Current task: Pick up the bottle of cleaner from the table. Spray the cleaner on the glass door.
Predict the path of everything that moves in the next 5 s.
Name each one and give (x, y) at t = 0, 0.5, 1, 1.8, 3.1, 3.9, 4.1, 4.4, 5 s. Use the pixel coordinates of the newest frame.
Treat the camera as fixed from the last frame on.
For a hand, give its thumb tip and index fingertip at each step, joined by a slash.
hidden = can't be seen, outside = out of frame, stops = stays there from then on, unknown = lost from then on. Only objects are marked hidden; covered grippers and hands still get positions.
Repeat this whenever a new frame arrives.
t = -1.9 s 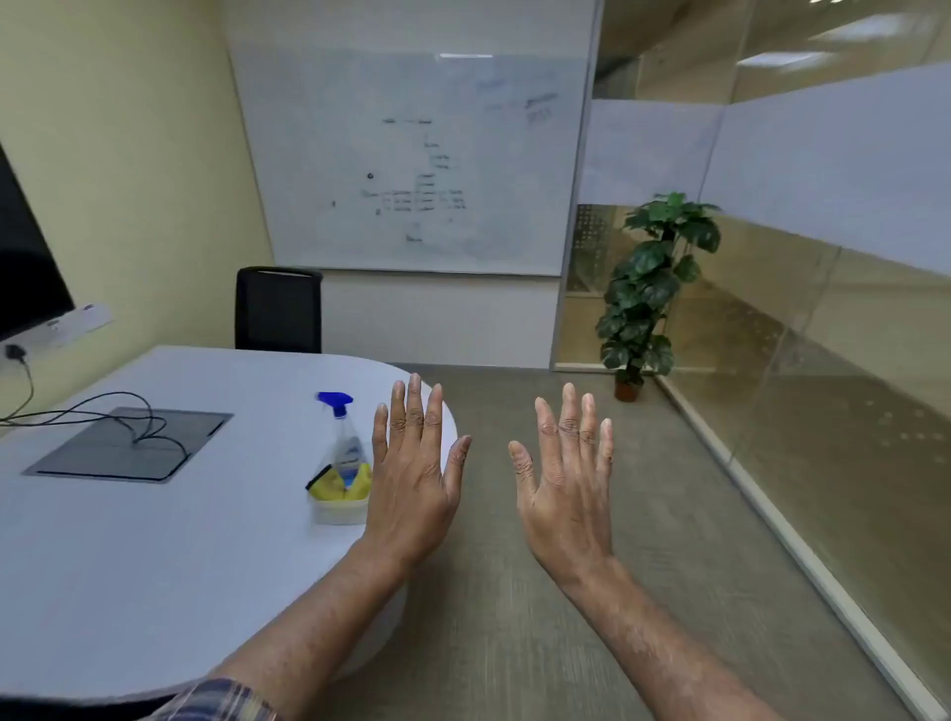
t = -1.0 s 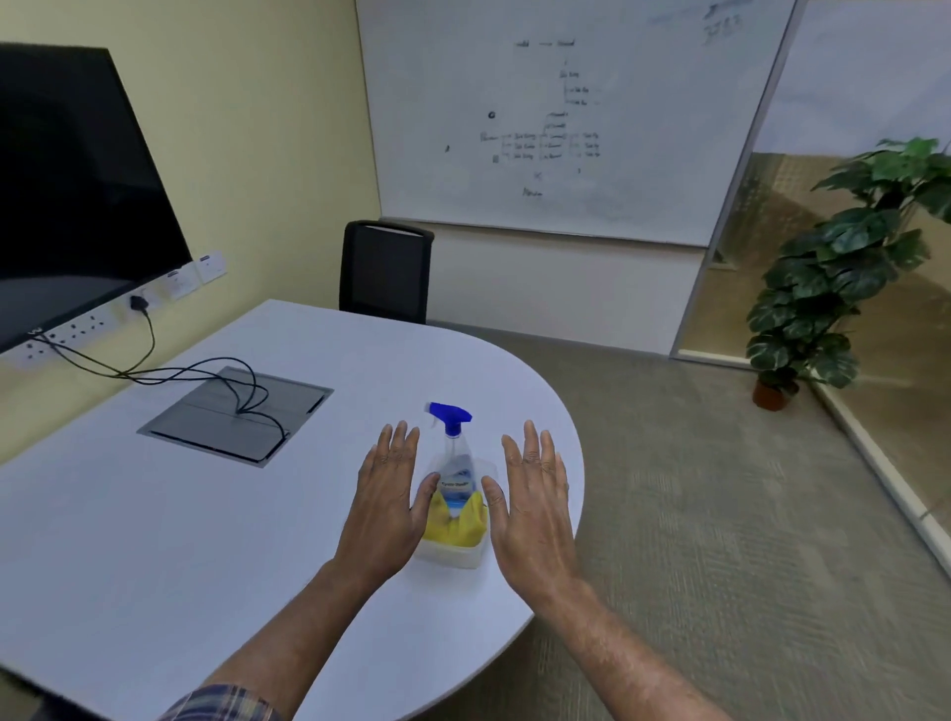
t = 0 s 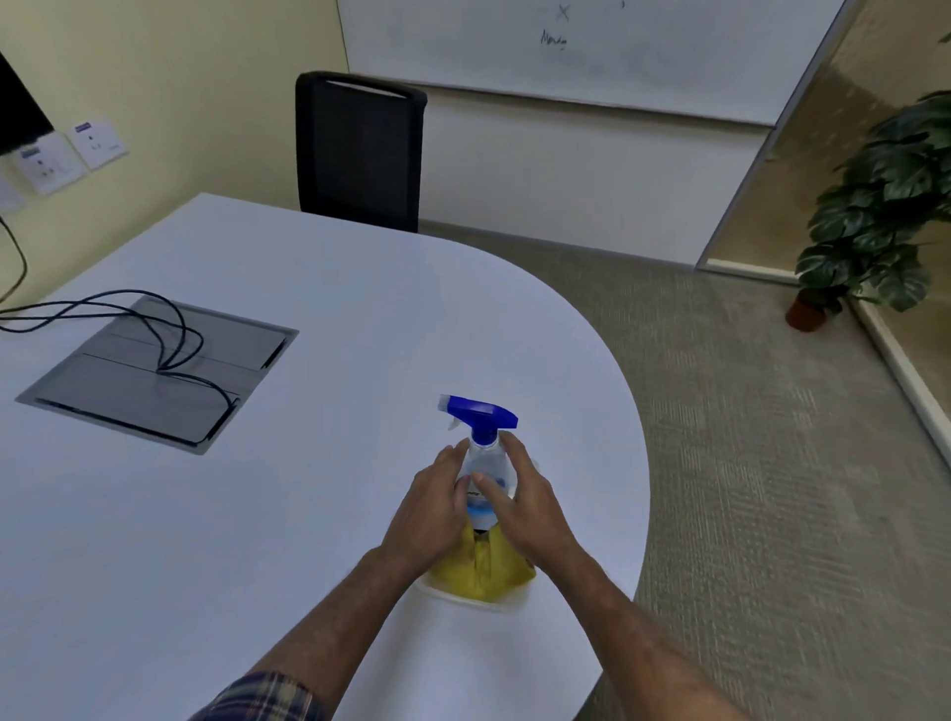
spray bottle with blue trigger: (484, 468) (485, 464) (486, 431) outside hidden hidden hidden hidden hidden
left hand: (464, 472)/(477, 442) (467, 479)/(470, 443) (458, 446)/(461, 406) outside unknown
right hand: (480, 470)/(500, 430) (476, 463)/(486, 433) (471, 434)/(481, 391) outside unknown

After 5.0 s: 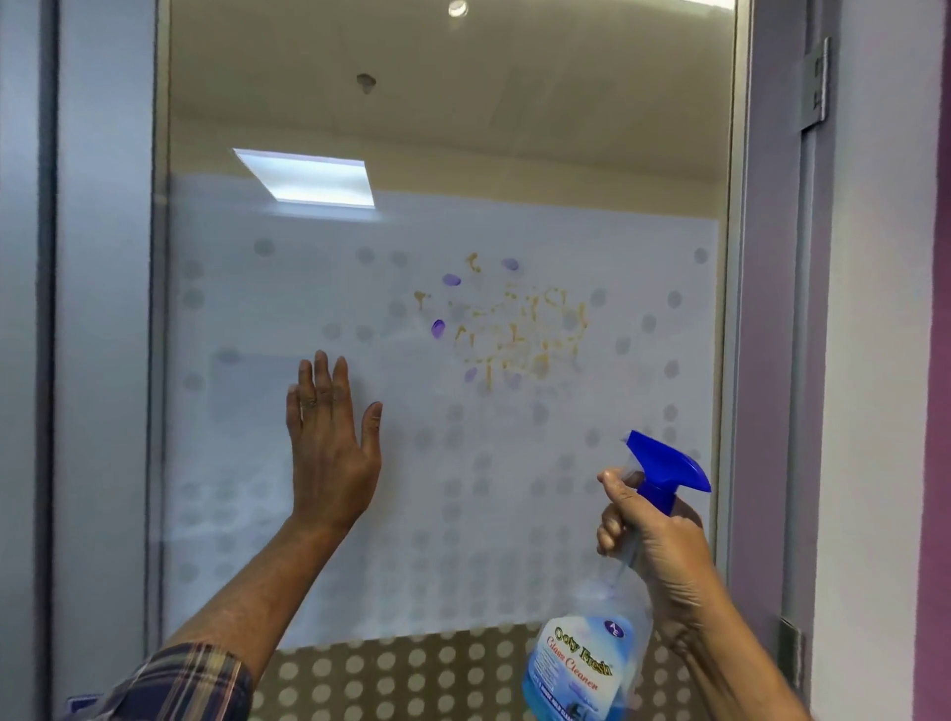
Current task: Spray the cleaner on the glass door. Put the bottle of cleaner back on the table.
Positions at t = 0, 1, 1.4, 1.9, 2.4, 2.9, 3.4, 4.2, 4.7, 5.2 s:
spray bottle with blue trigger: (609, 602) (565, 456) (510, 407) (486, 491) (499, 556) (486, 689) outside hidden hidden hidden
left hand: (368, 404)/(332, 361) (368, 395)/(329, 356) (368, 396)/(329, 356) (369, 399)/(331, 357) (373, 403)/(341, 360) (481, 644)/(485, 582) outside unknown
right hand: (608, 479)/(604, 479) (566, 336)/(576, 346) (492, 282)/(506, 293) (449, 369)/(459, 377) (482, 423)/(489, 430) (480, 515)/(471, 499) outside unknown

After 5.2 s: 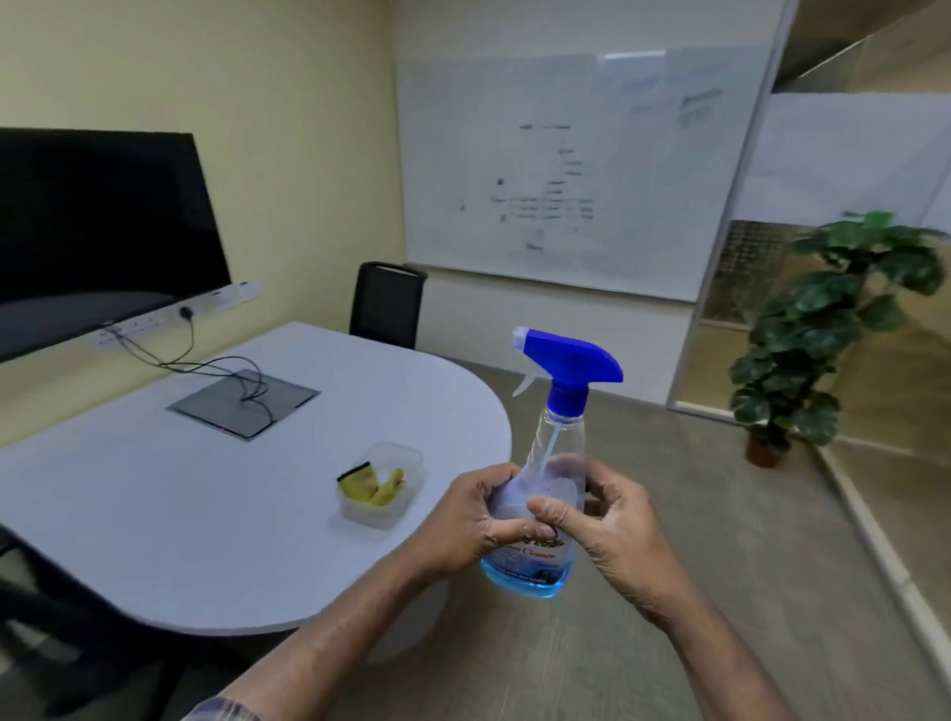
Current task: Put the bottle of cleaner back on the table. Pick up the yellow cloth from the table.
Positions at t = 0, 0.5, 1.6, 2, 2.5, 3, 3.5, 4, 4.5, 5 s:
spray bottle with blue trigger: (547, 476) (416, 409) (412, 393) (413, 422) stops
yellow cloth with black trim: (370, 486) (370, 486) (370, 486) (370, 486) (370, 486) (370, 486) (375, 503) (376, 502) (376, 477) (378, 451)
left hand: (549, 515)/(545, 482) (386, 424)/(392, 404) (397, 396)/(398, 387) (401, 422)/(402, 414) (397, 428)/(395, 417) (366, 459)/(372, 448) (361, 464)/(369, 466) (360, 476)/(369, 463) (360, 472)/(368, 462) (361, 449)/(368, 436)
right hand: (535, 504)/(546, 464) (390, 416)/(407, 395) (395, 386)/(409, 376) (399, 416)/(407, 403) (398, 423)/(417, 414) (375, 479)/(388, 468) (374, 502)/(393, 489) (383, 492)/(384, 484) (386, 469)/(384, 457) (386, 441)/(385, 424)

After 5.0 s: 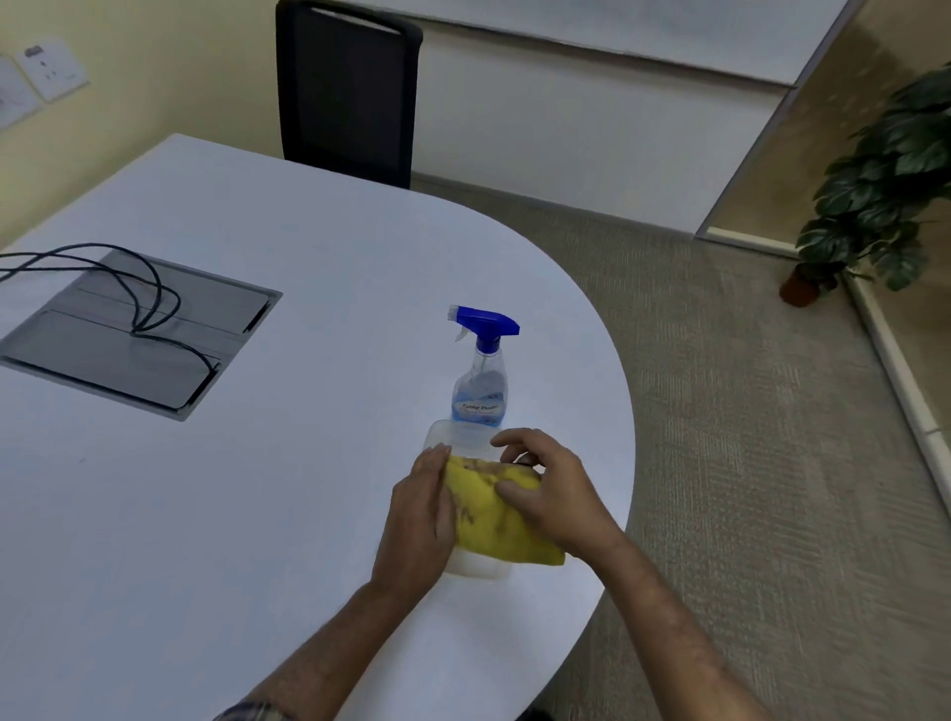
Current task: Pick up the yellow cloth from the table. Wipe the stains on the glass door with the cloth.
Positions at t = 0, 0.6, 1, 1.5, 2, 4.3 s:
yellow cloth with black trim: (496, 514) (679, 597) outside hidden hidden hidden
left hand: (441, 486)/(441, 449) (623, 507)/(622, 435) outside unknown
right hand: (505, 486)/(493, 447) (719, 564)/(741, 495) outside unknown

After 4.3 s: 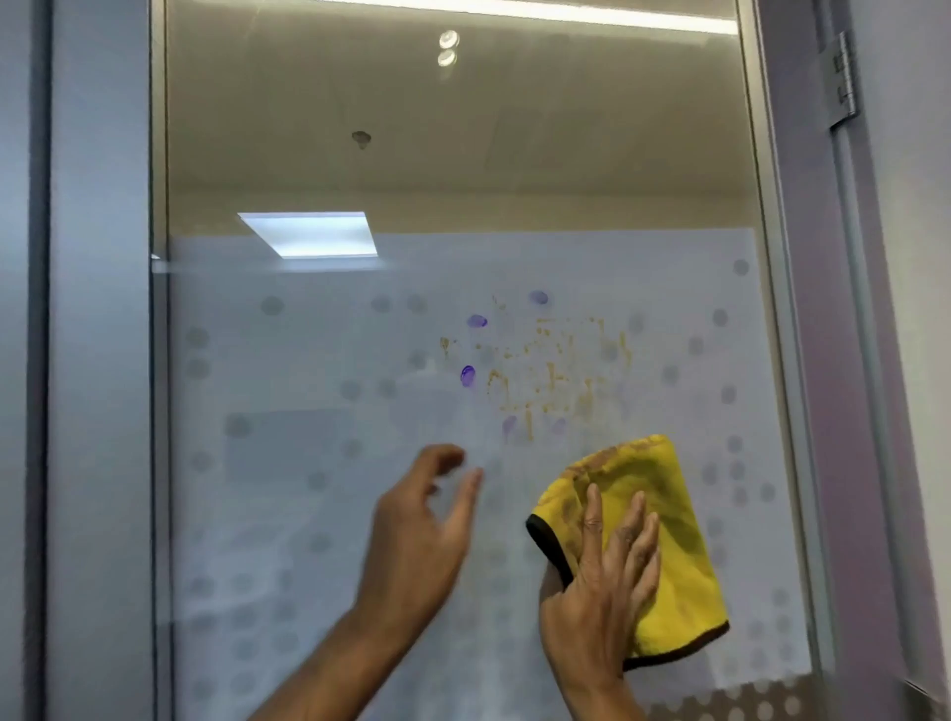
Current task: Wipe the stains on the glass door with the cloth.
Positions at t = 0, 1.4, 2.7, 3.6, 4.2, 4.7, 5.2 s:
yellow cloth with black trim: (636, 547) (518, 395) (441, 403) (587, 332) (491, 487) (622, 382) (466, 344)
left hand: (475, 472)/(467, 461) (339, 413)/(298, 365) (350, 421)/(307, 368) (344, 416)/(309, 366) (346, 417)/(309, 367) (350, 416)/(308, 366) (335, 416)/(308, 366)
right hand: (497, 574)/(531, 488) (447, 427)/(469, 335) (385, 471)/(374, 371) (517, 354)/(539, 268) (432, 538)/(436, 460) (559, 401)/(589, 322) (404, 400)/(398, 309)

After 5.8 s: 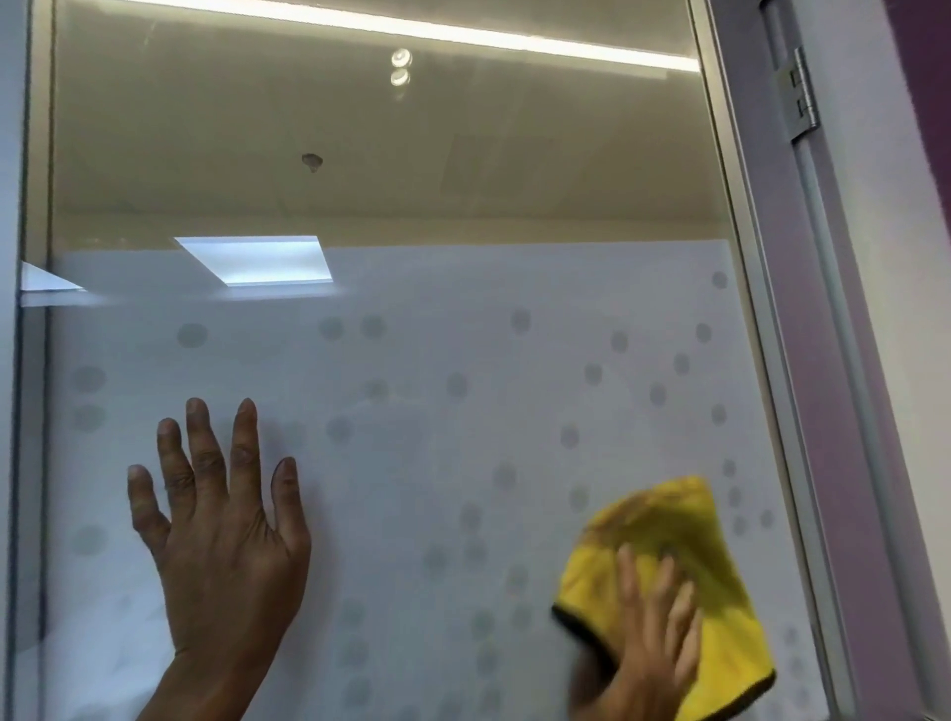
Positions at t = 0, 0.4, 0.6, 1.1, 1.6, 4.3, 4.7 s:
yellow cloth with black trim: (666, 602) (667, 371) (555, 319) (443, 592) (709, 492) hidden hidden
right hand: (634, 591)/(673, 540) (590, 372)/(629, 302) (485, 346)/(497, 260) (385, 643)/(371, 559) (651, 478)/(678, 434) unknown

